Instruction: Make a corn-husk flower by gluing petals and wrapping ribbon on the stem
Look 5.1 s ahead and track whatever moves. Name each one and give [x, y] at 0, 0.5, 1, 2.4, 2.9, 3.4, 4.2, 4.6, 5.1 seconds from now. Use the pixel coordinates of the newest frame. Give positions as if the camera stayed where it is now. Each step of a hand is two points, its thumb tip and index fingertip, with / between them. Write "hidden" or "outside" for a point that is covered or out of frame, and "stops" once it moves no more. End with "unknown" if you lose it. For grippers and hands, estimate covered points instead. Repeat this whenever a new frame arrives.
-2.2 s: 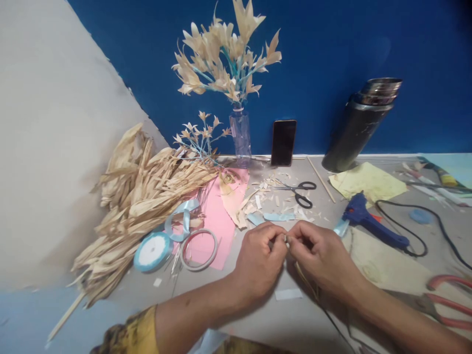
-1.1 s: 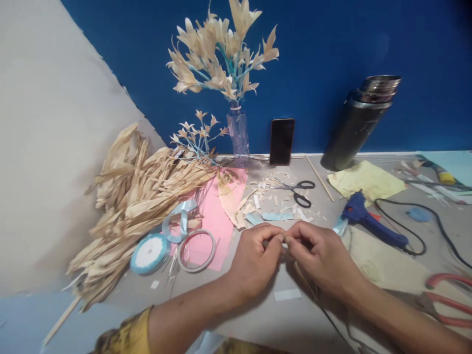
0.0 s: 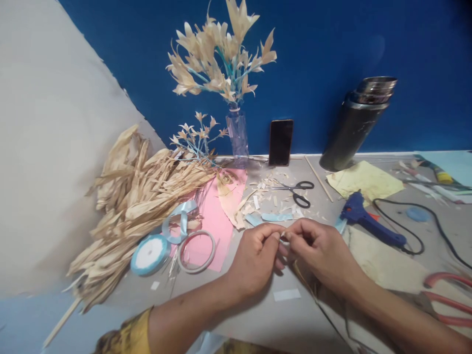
small corn-husk flower: hidden hidden [288, 236] [288, 236] [288, 236] [288, 236] [295, 229] [288, 221] [285, 218]
small white tape strip: [283, 237] [274, 224] [268, 217] [265, 219] [251, 268] [249, 253] hidden hidden hidden
left hand: [283, 236]/[294, 239] [272, 220]/[275, 229] [273, 217]/[272, 222] [265, 213]/[267, 220] [247, 256]/[239, 267] [233, 299]/[222, 326] [294, 225]/[293, 229] [293, 217]/[283, 218] [293, 216]/[282, 216]
right hand: [290, 235]/[290, 248] [287, 233]/[285, 242] [301, 218]/[297, 219] [310, 213]/[321, 223] [325, 200]/[328, 207] [353, 180]/[358, 185] [343, 182]/[349, 189] [327, 196]/[324, 207] [312, 205]/[312, 215]

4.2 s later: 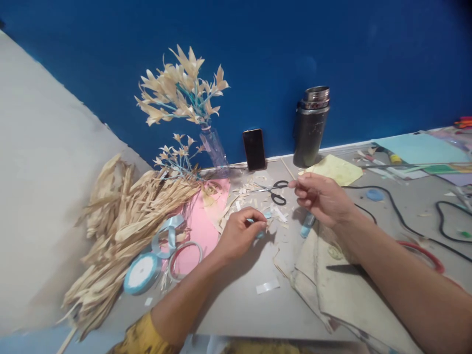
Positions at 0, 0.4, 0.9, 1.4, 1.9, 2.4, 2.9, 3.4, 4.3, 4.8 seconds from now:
small corn-husk flower: [268, 226] [256, 219] [253, 218] [254, 217] [253, 214] [253, 213] [253, 211] [251, 207] [248, 206] [244, 208]
left hand: [266, 222]/[267, 227] [258, 215]/[253, 218] [256, 215]/[252, 216] [257, 215]/[252, 217] [253, 216]/[251, 212] [259, 220]/[251, 212] [257, 217]/[256, 222] [250, 216]/[250, 222] [252, 211]/[253, 213] [247, 210]/[250, 216]
right hand: [296, 179]/[303, 184] [281, 193]/[284, 202] [271, 202]/[275, 211] [269, 207]/[277, 216] [266, 210]/[276, 219] [266, 212]/[275, 220] [265, 214]/[273, 222] [257, 217]/[267, 223] [258, 239]/[244, 213] [259, 231]/[244, 217]

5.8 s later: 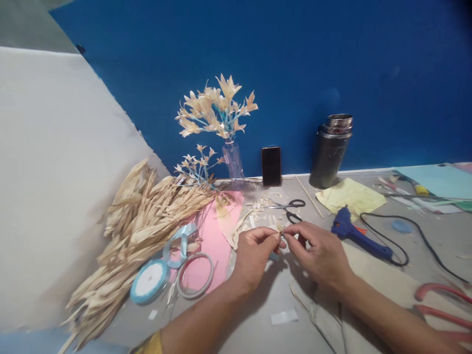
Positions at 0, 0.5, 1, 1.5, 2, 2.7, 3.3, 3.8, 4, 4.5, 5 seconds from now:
small corn-husk flower: [281, 232] [282, 234] [280, 235] [279, 237] [282, 234] [283, 232] [293, 222] [286, 227] [286, 226] [285, 228] [279, 237]
left hand: [281, 236]/[285, 245] [283, 237]/[286, 247] [280, 238]/[280, 249] [281, 241]/[275, 239] [278, 239]/[280, 245] [282, 241]/[282, 245] [280, 238]/[279, 233] [286, 243]/[274, 237] [282, 246]/[276, 240] [278, 237]/[275, 243] [280, 240]/[276, 244]
right hand: [289, 235]/[285, 239] [291, 235]/[286, 243] [286, 235]/[286, 246] [283, 242]/[285, 252] [285, 237]/[285, 242] [290, 235]/[287, 243] [296, 230]/[297, 237] [290, 234]/[289, 241] [291, 232]/[290, 240] [289, 235]/[289, 242] [282, 242]/[288, 256]

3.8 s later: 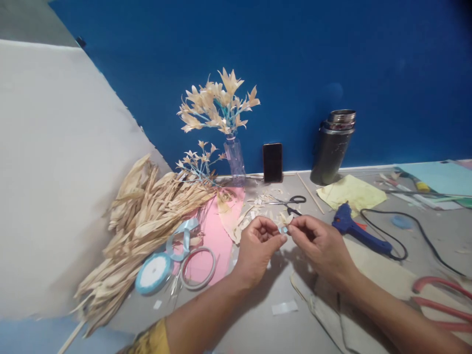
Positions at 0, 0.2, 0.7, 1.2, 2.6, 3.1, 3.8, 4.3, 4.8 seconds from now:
small corn-husk flower: [287, 221] [287, 221] [287, 223] [280, 232] [285, 231] [282, 229] [283, 228] [277, 226] [279, 230]
left hand: [288, 237]/[275, 231] [283, 240]/[277, 234] [279, 232]/[276, 236] [281, 234]/[277, 238] [275, 232]/[276, 239] [284, 233]/[276, 237] [283, 233]/[274, 224] [275, 227]/[277, 237] [285, 239]/[273, 241]
right hand: [292, 228]/[290, 235] [293, 227]/[292, 234] [290, 229]/[290, 237] [284, 236]/[289, 249] [282, 235]/[285, 233] [283, 234]/[286, 236] [280, 232]/[279, 238] [276, 239]/[281, 243] [277, 241]/[284, 240]

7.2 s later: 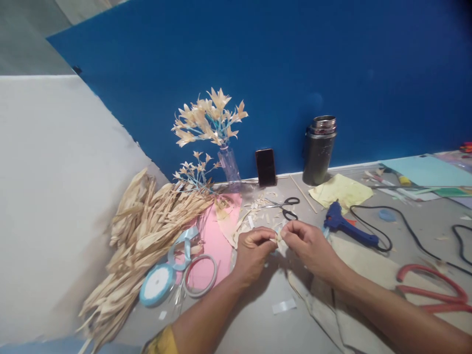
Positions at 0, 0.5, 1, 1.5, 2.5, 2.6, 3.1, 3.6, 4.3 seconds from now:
small corn-husk flower: [281, 243] [283, 247] [283, 248] [288, 232] [282, 239] [281, 238] [275, 236] [267, 231] [275, 227]
left hand: [277, 244]/[281, 244] [281, 245]/[282, 247] [279, 248]/[282, 250] [289, 251]/[287, 227] [279, 241]/[283, 244] [281, 240]/[283, 247] [274, 236]/[275, 246] [277, 234]/[274, 241] [271, 231]/[271, 244]
right hand: [281, 233]/[284, 242] [281, 232]/[284, 244] [283, 233]/[289, 246] [289, 221]/[293, 234] [279, 229]/[287, 242] [281, 227]/[287, 241] [286, 216]/[288, 233] [276, 238]/[275, 238] [279, 233]/[282, 243]

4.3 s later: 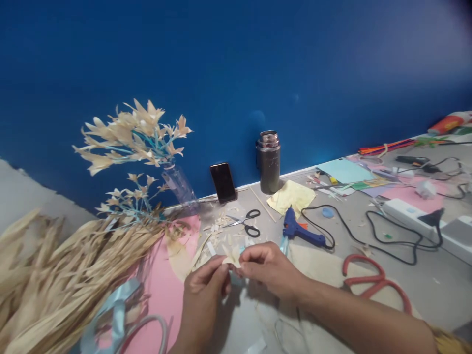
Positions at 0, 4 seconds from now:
small corn-husk flower: [232, 260] [208, 252]
left hand: [229, 265]/[232, 281] [221, 250]/[217, 255]
right hand: [235, 270]/[241, 279] [286, 200]/[282, 201]

